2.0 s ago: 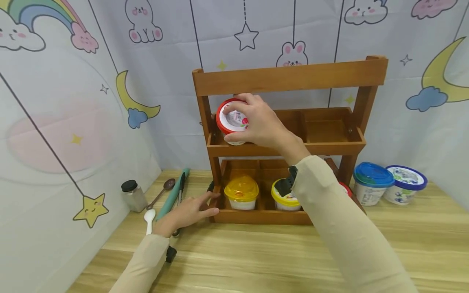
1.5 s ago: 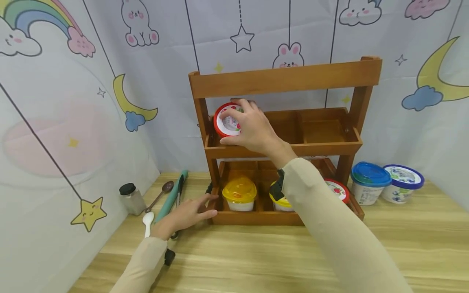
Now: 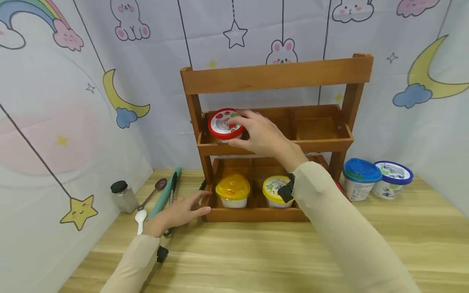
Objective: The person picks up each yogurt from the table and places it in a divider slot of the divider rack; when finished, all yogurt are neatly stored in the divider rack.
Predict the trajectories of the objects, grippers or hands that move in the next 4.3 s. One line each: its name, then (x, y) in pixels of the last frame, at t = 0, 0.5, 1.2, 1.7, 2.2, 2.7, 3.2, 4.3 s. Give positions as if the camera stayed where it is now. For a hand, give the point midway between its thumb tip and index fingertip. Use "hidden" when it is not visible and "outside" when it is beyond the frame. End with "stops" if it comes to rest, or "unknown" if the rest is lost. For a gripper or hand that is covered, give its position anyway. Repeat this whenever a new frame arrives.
right hand: (224, 134) (245, 138) (301, 149) (330, 150) (345, 150) (345, 158) (344, 166) (342, 170)

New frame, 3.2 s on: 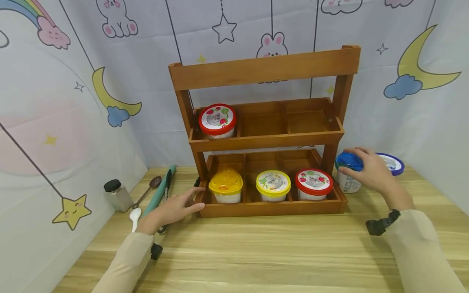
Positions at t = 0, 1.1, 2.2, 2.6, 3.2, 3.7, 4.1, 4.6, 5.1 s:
yogurt cup with translucent blue triangular lid: (350, 171) (350, 170) (362, 152) (362, 147) (346, 128) (312, 113) (289, 107) (271, 108) (261, 108)
right hand: (336, 159) (334, 164) (345, 146) (346, 141) (327, 126) (295, 114) (272, 109) (257, 112) (247, 116)

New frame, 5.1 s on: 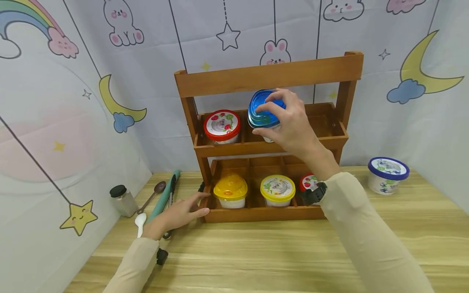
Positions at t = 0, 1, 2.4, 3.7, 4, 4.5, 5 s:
right hand: (252, 122) (257, 129) (262, 129) (304, 138) (316, 141) (337, 142) (359, 146)

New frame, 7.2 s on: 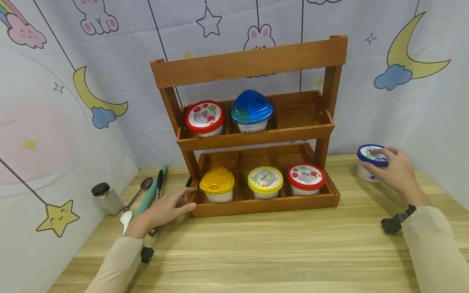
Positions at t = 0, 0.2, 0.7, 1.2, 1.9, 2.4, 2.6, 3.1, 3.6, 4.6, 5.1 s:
yogurt cup with round navy-rimmed lid: (372, 162) (373, 162) (370, 163) (368, 163) (366, 143) (367, 129) (371, 124) (369, 116) hidden (282, 109) (275, 102)
right hand: (361, 158) (361, 158) (358, 156) (354, 154) (354, 140) (355, 130) (357, 126) (358, 121) (331, 113) (308, 115) (308, 116)

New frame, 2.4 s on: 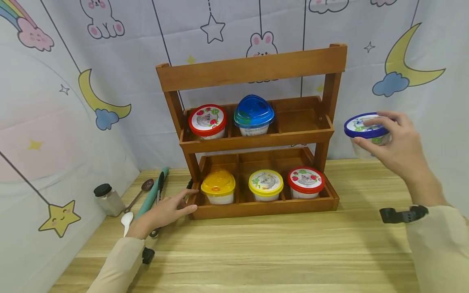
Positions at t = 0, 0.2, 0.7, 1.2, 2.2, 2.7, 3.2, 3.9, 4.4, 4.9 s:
yogurt cup with round navy-rimmed lid: (367, 135) (370, 130) (368, 123) (339, 116) (313, 116) (311, 109) (309, 109) (307, 113) stops
right hand: (354, 134) (356, 131) (357, 126) (331, 118) (308, 120) (309, 121) (304, 124) (297, 121) stops

